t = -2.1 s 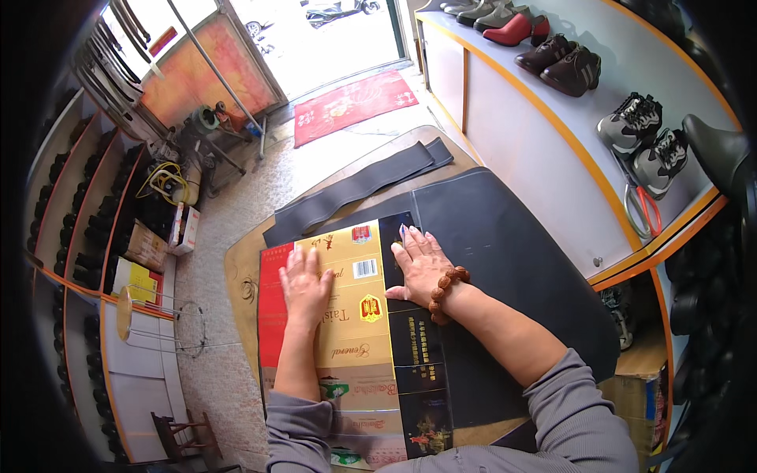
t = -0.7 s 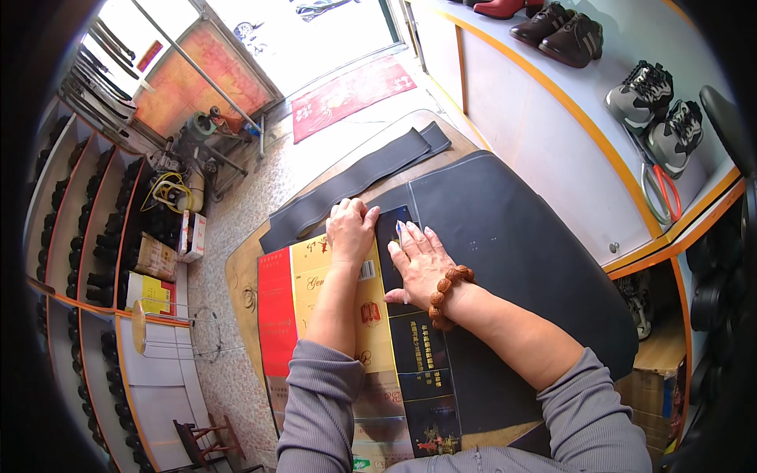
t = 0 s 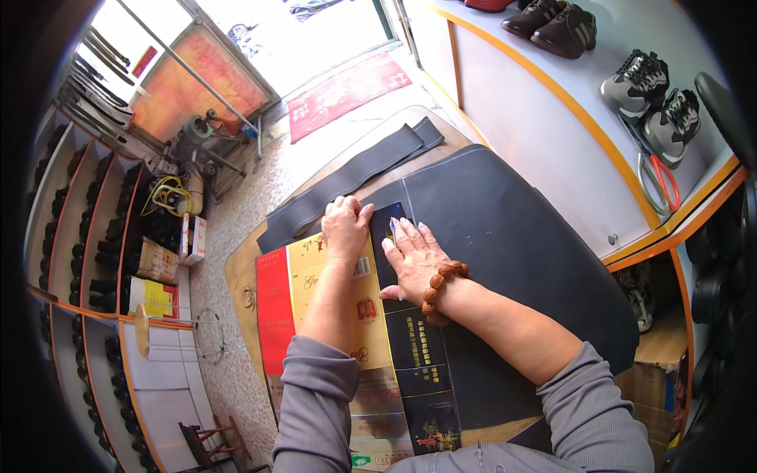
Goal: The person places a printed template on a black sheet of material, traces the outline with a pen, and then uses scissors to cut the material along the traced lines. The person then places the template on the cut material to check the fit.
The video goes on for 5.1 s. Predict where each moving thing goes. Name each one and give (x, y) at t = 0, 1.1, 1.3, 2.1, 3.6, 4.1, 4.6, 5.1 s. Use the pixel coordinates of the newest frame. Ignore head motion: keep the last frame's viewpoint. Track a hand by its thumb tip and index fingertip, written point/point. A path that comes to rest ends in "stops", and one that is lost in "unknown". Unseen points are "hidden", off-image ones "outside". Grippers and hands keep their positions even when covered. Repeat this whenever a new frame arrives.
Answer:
left hand: (370, 206)/(359, 213) (369, 207)/(358, 214) (370, 206)/(358, 214) (371, 207)/(359, 207) (452, 465)/(446, 450) (448, 467)/(447, 460) stops

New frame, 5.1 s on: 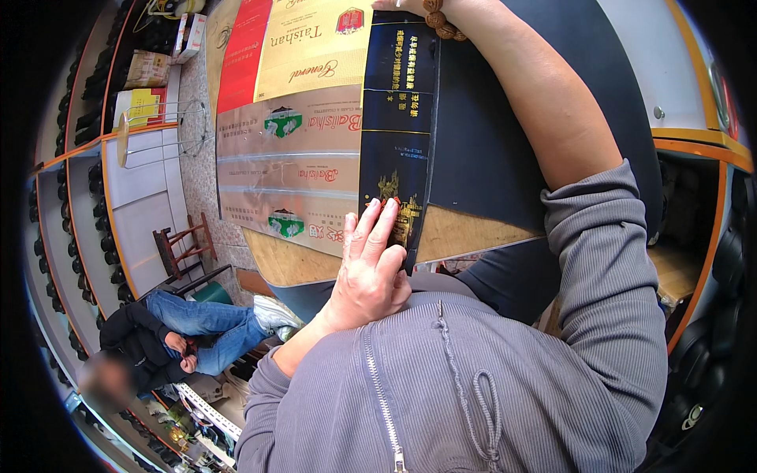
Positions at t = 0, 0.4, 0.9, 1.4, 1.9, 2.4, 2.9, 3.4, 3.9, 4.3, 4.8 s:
left hand: (397, 270)/(397, 256) (392, 276)/(400, 241) (398, 277)/(400, 235) (390, 203)/(397, 145) (412, 170)/(411, 91) (416, 123)/(421, 78) (445, 113)/(432, 65) (425, 102)/(409, 61) (327, 5)/outside unknown
right hand: outside/(415, 12) outside/(418, 7) (375, 6)/outside (378, 17)/outside (379, 17)/outside (382, 15)/outside (396, 6)/outside outside outside (395, 2)/outside outside

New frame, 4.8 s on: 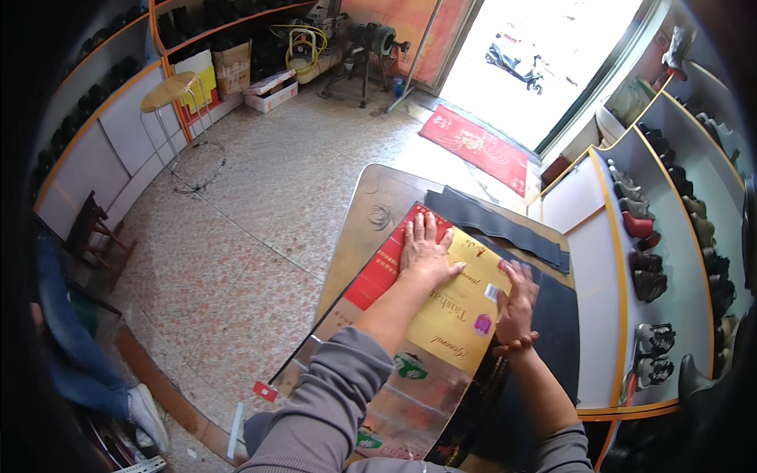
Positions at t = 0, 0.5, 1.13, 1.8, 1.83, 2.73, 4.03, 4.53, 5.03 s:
thin blue-tipped pen: hidden hidden (424, 205) hidden hidden hidden hidden (496, 309) hidden
left hand: (461, 264)/(448, 227) (460, 265)/(448, 230) (464, 263)/(450, 227) (457, 251)/(444, 229) (459, 252)/(446, 229) (457, 265)/(443, 227) (443, 284)/(438, 255) (397, 363)/(396, 325) (376, 367)/(379, 330)
right hand: (495, 292)/(507, 271) (427, 190)/(428, 196) (422, 190)/(426, 193) (391, 232)/(397, 230) (390, 236)/(395, 233) (314, 332)/(322, 326) unknown

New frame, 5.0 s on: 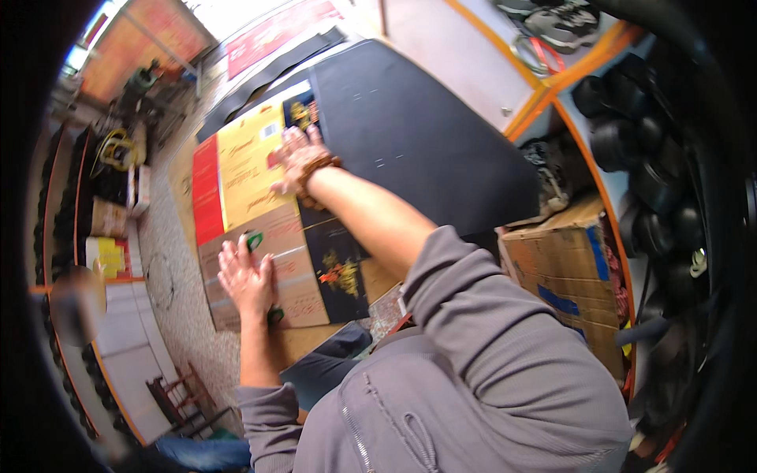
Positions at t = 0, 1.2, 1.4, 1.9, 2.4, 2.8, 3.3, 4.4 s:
printed cardboard template: (263, 199) (258, 208) (259, 204) (261, 197) (256, 211) (256, 211) (255, 212) (250, 214)
thin blue-tipped pen: hidden (300, 129) (301, 126) (305, 127) (418, 232) (417, 231) (426, 213) (247, 316)
large black sheet of material: (390, 148) (390, 148) (390, 148) (390, 148) (371, 146) (372, 147) (374, 137) (302, 158)
right hand: (273, 188)/(278, 146) (294, 175)/(297, 137) (298, 172)/(299, 135) (306, 170)/(302, 134) (424, 244)/(403, 231) (413, 231)/(411, 229) (427, 214)/(423, 213) (246, 318)/(237, 300)

